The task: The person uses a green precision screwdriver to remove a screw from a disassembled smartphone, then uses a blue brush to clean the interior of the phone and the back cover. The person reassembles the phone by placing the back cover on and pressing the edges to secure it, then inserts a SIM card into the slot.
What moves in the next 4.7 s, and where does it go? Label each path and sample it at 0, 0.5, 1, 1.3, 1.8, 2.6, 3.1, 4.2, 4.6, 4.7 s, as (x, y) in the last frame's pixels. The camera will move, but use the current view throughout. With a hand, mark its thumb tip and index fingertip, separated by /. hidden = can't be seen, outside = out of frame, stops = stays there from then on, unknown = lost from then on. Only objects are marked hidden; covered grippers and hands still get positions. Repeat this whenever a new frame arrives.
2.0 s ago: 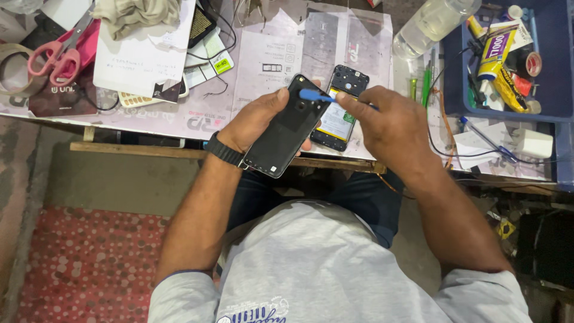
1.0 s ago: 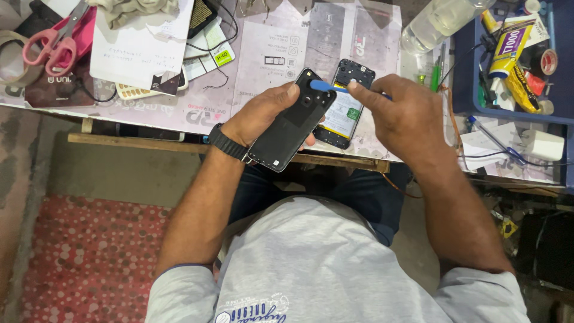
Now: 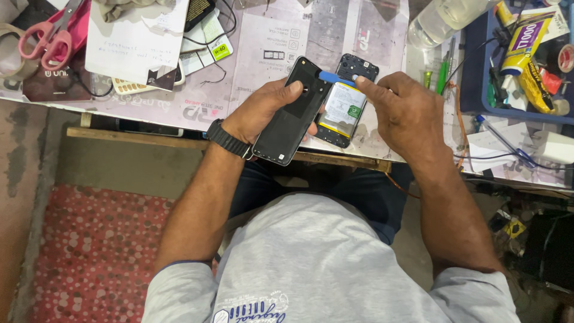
blue toothbrush: (363, 85) (368, 74) (345, 95) (312, 107) (309, 129) (332, 132) (320, 141) (372, 81) (379, 89) (378, 103)
phone back cover, light blue outside and black inside: (292, 111) (294, 111) (295, 99) (296, 90) (288, 65) (276, 65) (280, 63) (306, 98) (308, 111) (309, 112)
left hand: (297, 82)/(321, 93) (296, 81)/(319, 96) (268, 64)/(317, 75) (266, 59)/(318, 69) (228, 37)/(301, 29) (223, 39)/(297, 29) (225, 42)/(299, 33) (272, 55)/(325, 68) (285, 67)/(331, 89) (286, 67)/(331, 89)
right hand: (372, 91)/(358, 80) (383, 83)/(370, 72) (359, 114)/(351, 86) (332, 120)/(318, 92) (321, 157)/(306, 131) (339, 155)/(323, 134) (345, 154)/(326, 135) (384, 102)/(361, 88) (394, 108)/(369, 99) (381, 121)/(359, 113)

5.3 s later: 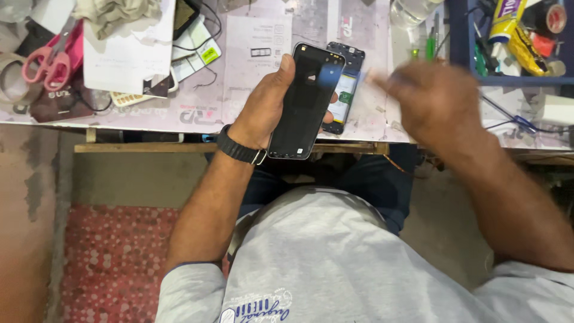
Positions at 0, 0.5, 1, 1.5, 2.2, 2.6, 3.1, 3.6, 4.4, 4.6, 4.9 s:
blue toothbrush: (363, 79) (346, 105) (341, 123) (314, 146) (343, 82) (326, 103) (327, 128) (340, 119) (406, 80) (397, 75) (390, 72)
phone back cover, light blue outside and black inside: (306, 101) (304, 96) (300, 94) (306, 87) (326, 99) (303, 87) (292, 84) (280, 79) (259, 89) (261, 91) (274, 92)
left hand: (281, 57)/(328, 78) (281, 53)/(325, 74) (277, 53)/(320, 73) (276, 52)/(323, 65) (285, 66)/(334, 73) (264, 60)/(319, 59) (249, 58)/(304, 58) (239, 56)/(295, 52) (250, 68)/(270, 55) (255, 71)/(273, 55) (280, 67)/(287, 53)
right hand: (389, 102)/(361, 96) (374, 116)/(347, 108) (370, 124)/(337, 116) (332, 157)/(316, 138) (352, 107)/(344, 81) (339, 120)/(325, 97) (347, 136)/(330, 120) (353, 130)/(336, 117) (412, 97)/(410, 76) (406, 86)/(401, 75) (396, 94)/(392, 79)

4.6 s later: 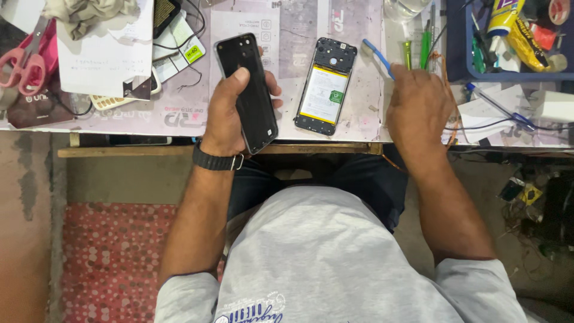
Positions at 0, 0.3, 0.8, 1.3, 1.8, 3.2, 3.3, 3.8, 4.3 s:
phone back cover, light blue outside and black inside: (248, 92) (263, 92) (305, 85) (309, 87) (320, 90) (317, 107) (315, 109) (315, 111) (316, 103)
black smartphone body: (326, 86) (326, 86) (326, 86) (326, 86) (326, 86) (319, 105) stops
left hand: (241, 72)/(260, 53) (268, 66)/(276, 50) (304, 68)/(294, 45) (309, 67)/(299, 48) (321, 73)/(304, 49) (316, 130)/(305, 101) (318, 134)/(304, 103) (311, 167)/(313, 114) (322, 162)/(316, 104)
right hand: (401, 83)/(396, 72) (391, 92)/(387, 77) (362, 96)/(357, 82) (360, 100)/(357, 85) (351, 102)/(351, 89) (322, 80)/(325, 53) (321, 82)/(323, 56) (329, 83)/(329, 58) (334, 71)/(336, 55)

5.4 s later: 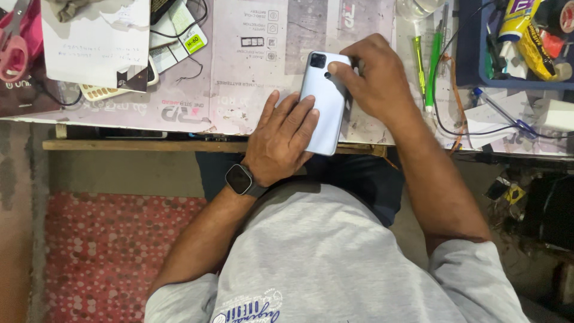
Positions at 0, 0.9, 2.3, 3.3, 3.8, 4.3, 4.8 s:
phone back cover, light blue outside and black inside: (323, 103) (321, 94) (338, 89) stops
black smartphone body: (323, 103) (321, 94) (338, 87) (342, 93) stops
left hand: (311, 149)/(316, 110) (300, 92)/(320, 60) (307, 93)/(307, 78) (316, 101)/(309, 87) (314, 100)/(306, 87) (313, 98)/(306, 84) (312, 96)/(308, 81)
right hand: (333, 66)/(343, 55) (332, 86)/(339, 42) (367, 98)/(377, 84) (371, 99)/(379, 86) stops

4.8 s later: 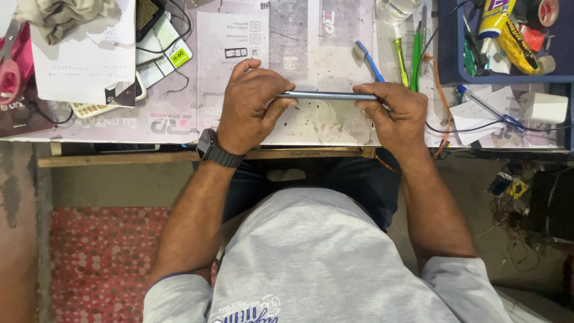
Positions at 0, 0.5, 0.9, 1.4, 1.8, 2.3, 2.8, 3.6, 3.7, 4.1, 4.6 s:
phone back cover, light blue outside and black inside: (326, 96) (314, 101) (304, 95) (318, 99) (312, 87) (311, 86) (313, 85) (333, 86) (332, 86) (316, 86) (315, 82)
black smartphone body: (326, 95) (314, 101) (304, 95) (318, 101) (312, 88) (311, 87) (312, 86) (333, 88) (332, 88) (316, 88) (315, 84)
left hand: (297, 102)/(292, 88) (283, 87)/(275, 62) (273, 75)/(272, 64) (299, 91)/(276, 91) (345, 93)/(341, 90) (341, 91)/(337, 93) (343, 91)/(336, 92) (325, 91)/(315, 92) (325, 89)/(314, 92) (302, 91)/(297, 76) (292, 87)/(286, 75)
right hand: (358, 99)/(363, 88) (354, 100)/(355, 77) (350, 106)/(342, 96) (360, 96)/(356, 87) (352, 97)/(355, 83) (349, 96)/(353, 85) (350, 94)/(354, 79) (341, 94)/(347, 80) (341, 92)/(348, 79) (348, 92)/(354, 79) (348, 87)/(354, 75)

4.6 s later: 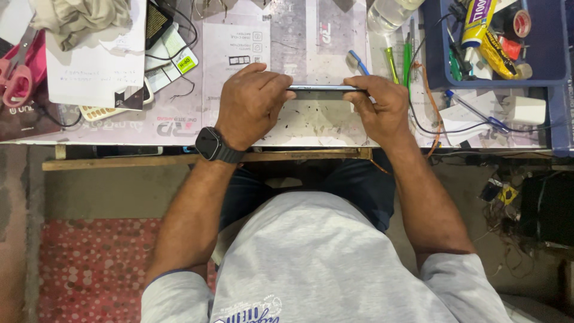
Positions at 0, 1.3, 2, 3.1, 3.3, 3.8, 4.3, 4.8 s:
phone back cover, light blue outside and black inside: (314, 88) (346, 92) (354, 91) hidden hidden hidden hidden hidden
black smartphone body: (314, 90) (346, 95) (352, 94) (337, 64) (339, 61) (342, 61) (343, 58) (336, 60)
small black SIM tray: (239, 60) (239, 60) (239, 60) (239, 60) (239, 60) (238, 62) (249, 59) (262, 55)
left hand: (293, 93)/(287, 81) (342, 105)/(343, 81) (341, 107)/(339, 81) (292, 83)/(287, 66) (232, 60)/(225, 40) (232, 65)/(231, 60) (226, 57)/(231, 55) (262, 58)/(258, 52)
right hand: (344, 93)/(350, 82) (345, 100)/(358, 74) (366, 99)/(371, 82) (335, 79)/(341, 63) (336, 77)/(343, 59) (337, 77)/(346, 61) (338, 75)/(345, 57) (330, 69)/(336, 45)

